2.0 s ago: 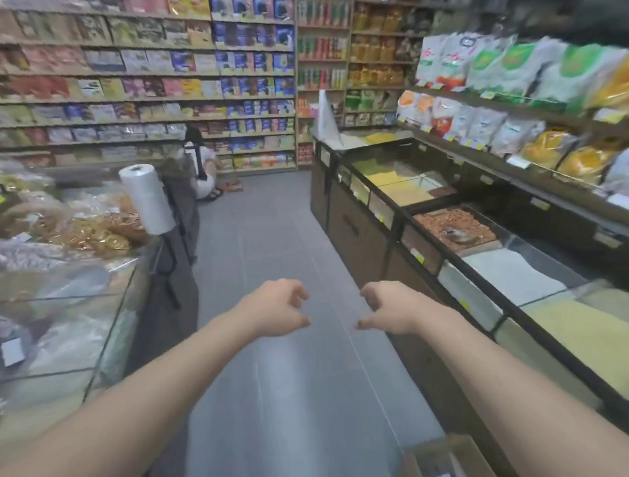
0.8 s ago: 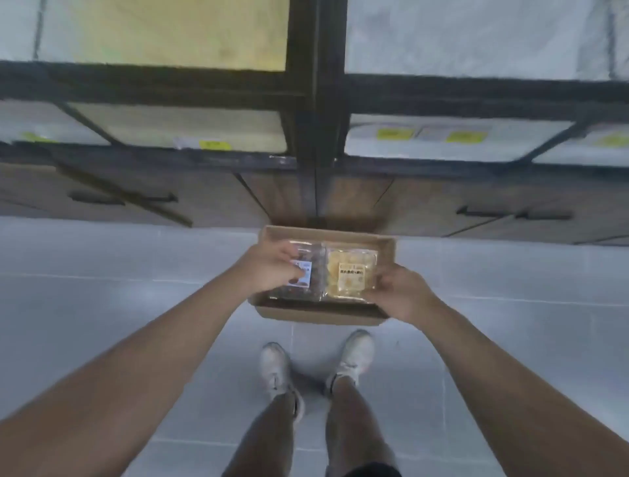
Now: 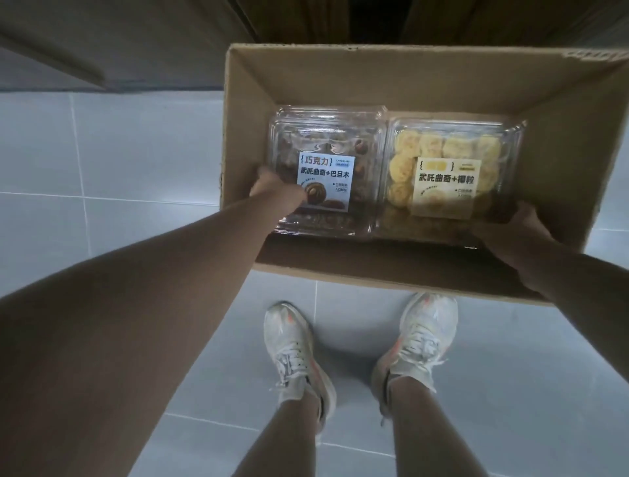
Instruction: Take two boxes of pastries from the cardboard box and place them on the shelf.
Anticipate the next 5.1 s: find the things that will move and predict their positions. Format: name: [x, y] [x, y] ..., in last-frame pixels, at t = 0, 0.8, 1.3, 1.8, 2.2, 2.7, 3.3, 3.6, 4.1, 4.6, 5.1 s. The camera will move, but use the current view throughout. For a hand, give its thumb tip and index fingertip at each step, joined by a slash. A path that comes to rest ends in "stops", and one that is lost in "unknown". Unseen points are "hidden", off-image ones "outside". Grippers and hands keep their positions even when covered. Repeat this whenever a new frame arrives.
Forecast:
clear box of chocolate cookies with blue label: [326, 172] [351, 175] [354, 184] [145, 112] hidden hidden hidden hidden hidden hidden hidden
clear box of yellow cookies: [447, 180] [444, 169] [441, 169] hidden hidden hidden hidden hidden hidden hidden hidden
left hand: [309, 196]/[275, 173] [332, 189]/[308, 164] [347, 200]/[313, 132] [108, 200]/outside unknown
right hand: [461, 225]/[505, 208] [447, 206]/[489, 169] [437, 196]/[502, 104] unknown

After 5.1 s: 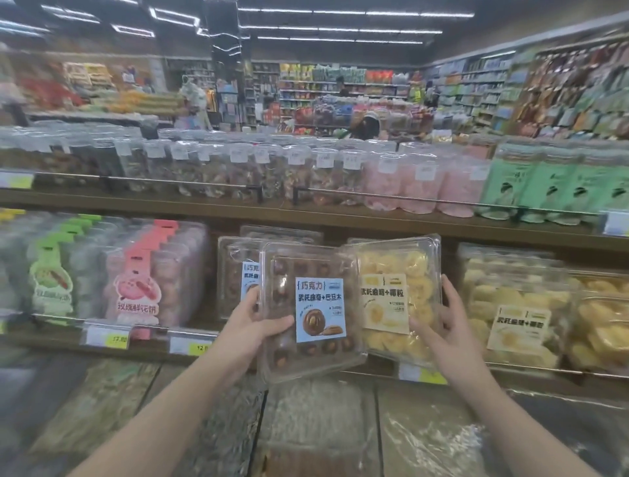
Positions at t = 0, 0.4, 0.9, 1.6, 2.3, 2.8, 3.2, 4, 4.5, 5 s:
clear box of chocolate cookies with blue label: [312, 310] [306, 302] [297, 305] [298, 306] [281, 298] [272, 285] [268, 284] [259, 286] stops
left hand: [294, 324]/[286, 294] [288, 315]/[284, 288] [278, 321]/[274, 292] [280, 321]/[275, 289] [255, 310]/[256, 277] [245, 289]/[236, 267] [244, 291]/[224, 269] [243, 329]/[245, 305] [283, 373]/[286, 340] outside
right hand: [410, 318]/[444, 275] [401, 314]/[418, 287] [404, 323]/[424, 316] [395, 309]/[421, 277] [314, 320]/[331, 286] [298, 302]/[310, 290] [293, 302]/[307, 288] [317, 331]/[329, 318] [364, 382]/[384, 345] outside

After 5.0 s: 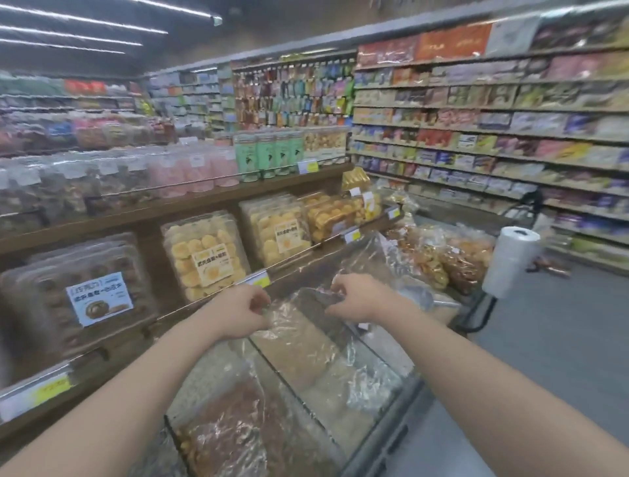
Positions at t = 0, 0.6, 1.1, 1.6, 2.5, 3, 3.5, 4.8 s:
left hand: [270, 324]/[267, 305] outside unknown
right hand: [325, 311]/[333, 291] outside unknown

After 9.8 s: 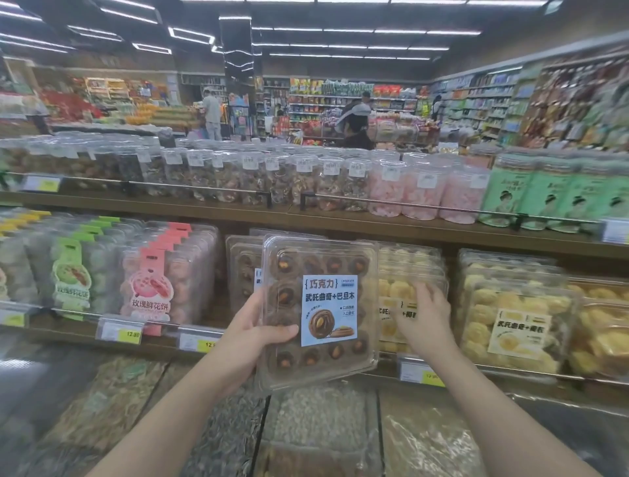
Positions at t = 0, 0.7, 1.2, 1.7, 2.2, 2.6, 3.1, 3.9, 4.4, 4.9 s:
clear box of chocolate cookies with blue label: [319, 310] [282, 291] [283, 296] [273, 301] stops
left hand: [294, 334]/[296, 291] [241, 303]/[243, 274] [247, 300]/[239, 267] [238, 252]/[223, 243] [252, 233]/[247, 228] [240, 271]/[240, 273] [275, 279]/[282, 284] [371, 255]/[359, 240] [372, 256]/[361, 246] [371, 279]/[375, 278]
right hand: [395, 310]/[407, 283] [298, 298]/[314, 269] [293, 304]/[311, 279] [302, 263]/[321, 257] [300, 240]/[311, 236] [283, 271]/[287, 277] [369, 294]/[371, 293] [412, 254]/[439, 246] [418, 257]/[426, 246] [431, 286]/[426, 285]

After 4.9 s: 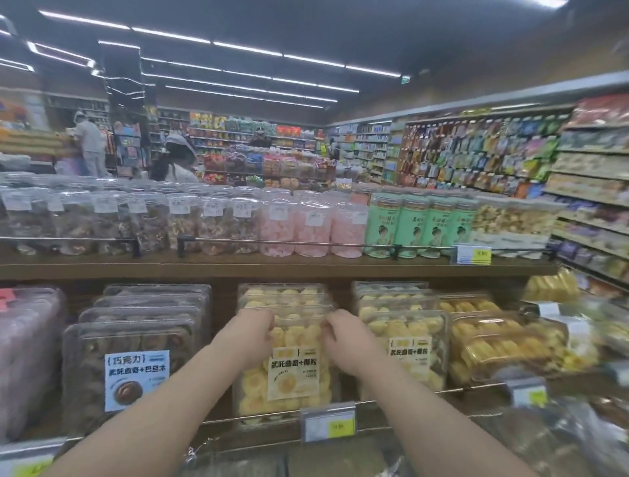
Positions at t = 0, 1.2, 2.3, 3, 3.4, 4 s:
left hand: [264, 330]/[270, 327] [387, 296]/[363, 284] [486, 321]/[466, 312] [487, 316]/[454, 304] [511, 352]/[507, 357] [528, 351]/[520, 354]
right hand: [326, 328]/[323, 327] [425, 285]/[427, 278] [525, 314]/[521, 307] [531, 308]/[520, 305] [541, 335]/[542, 346] [558, 346]/[558, 349]

